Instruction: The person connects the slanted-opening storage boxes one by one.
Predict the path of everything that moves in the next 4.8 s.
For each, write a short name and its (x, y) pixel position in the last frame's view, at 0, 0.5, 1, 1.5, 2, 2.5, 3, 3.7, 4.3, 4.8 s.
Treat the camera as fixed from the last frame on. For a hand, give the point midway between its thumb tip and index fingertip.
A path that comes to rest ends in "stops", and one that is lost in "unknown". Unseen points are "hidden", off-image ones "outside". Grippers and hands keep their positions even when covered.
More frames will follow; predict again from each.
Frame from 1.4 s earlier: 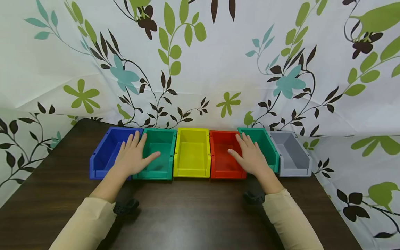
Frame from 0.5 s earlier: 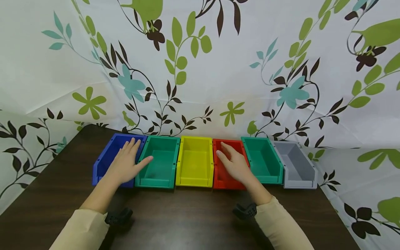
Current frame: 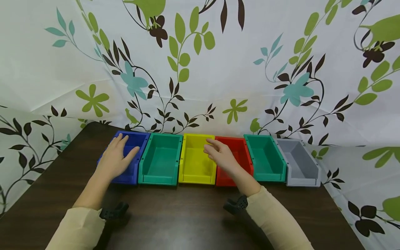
green storage bin: (161, 159) (161, 159) (161, 159) (157, 158) (163, 162) (162, 160) (163, 158) (165, 153) stops
left hand: (128, 142) (110, 144) (99, 150) (94, 150) (101, 154) (100, 154) (100, 154) (101, 153) stops
right hand: (203, 143) (185, 142) (179, 142) (172, 145) (177, 151) (176, 154) (179, 148) (181, 146) (176, 141) (174, 138)

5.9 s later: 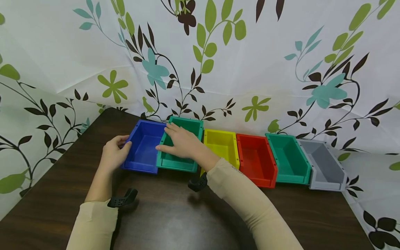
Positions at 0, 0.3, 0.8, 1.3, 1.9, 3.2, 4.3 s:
left hand: (124, 140) (124, 140) (124, 139) (125, 139) (124, 139) (137, 138) (161, 144)

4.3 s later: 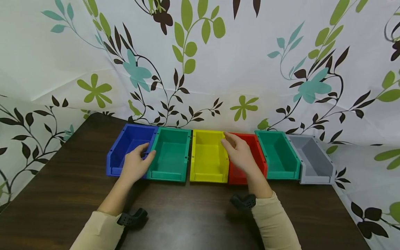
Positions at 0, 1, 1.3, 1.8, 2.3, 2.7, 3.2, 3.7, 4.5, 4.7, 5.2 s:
yellow storage bin: (209, 156) (204, 153) (204, 154) (202, 155) (203, 154) (204, 152) (205, 149) stops
right hand: (221, 136) (216, 142) (215, 146) (215, 149) (217, 147) (219, 145) (222, 143) (223, 142) (222, 140) (220, 139) (200, 142)

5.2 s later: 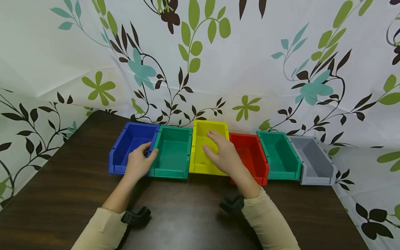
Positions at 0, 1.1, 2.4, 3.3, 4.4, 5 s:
right hand: (203, 140) (188, 142) (188, 144) stops

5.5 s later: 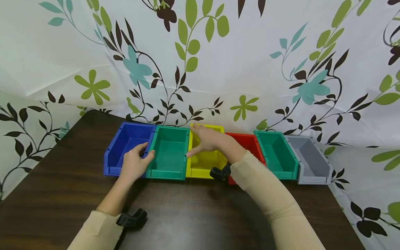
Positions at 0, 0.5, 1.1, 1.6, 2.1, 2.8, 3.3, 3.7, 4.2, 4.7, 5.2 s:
blue storage bin: (129, 149) (129, 149) (129, 149) (129, 149) (129, 149) (129, 149) (129, 149) (128, 150) (117, 149) (109, 150) (110, 149)
green storage bin: (169, 153) (168, 153) (168, 152) (169, 152) (168, 153) (168, 153) (169, 153) (167, 153) (156, 152) (149, 153) (149, 152)
yellow storage bin: (206, 152) (207, 151) (206, 152) (205, 155) (205, 156) (206, 155) (206, 156) (205, 156) (194, 155) (188, 155) (187, 155)
red storage bin: (246, 158) (246, 158) (246, 158) (246, 158) (246, 158) (246, 158) (246, 158) (246, 158) (246, 160) (237, 160) (235, 161)
left hand: (146, 148) (146, 147) (146, 147) (146, 147) (146, 147) (146, 147) (145, 146) (143, 146) (131, 144) (127, 143) (165, 144)
right hand: (185, 141) (185, 140) (186, 141) (185, 145) (185, 144) (187, 145) (204, 145) (229, 144) (247, 141) (245, 140) (249, 148)

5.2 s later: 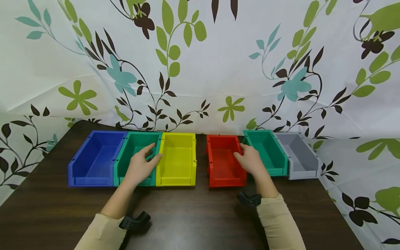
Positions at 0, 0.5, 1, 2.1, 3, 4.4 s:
red storage bin: (226, 161) (223, 160) (221, 158) (217, 152) stops
right hand: (238, 148) (237, 148) (234, 146) (232, 141) (230, 140) (222, 139)

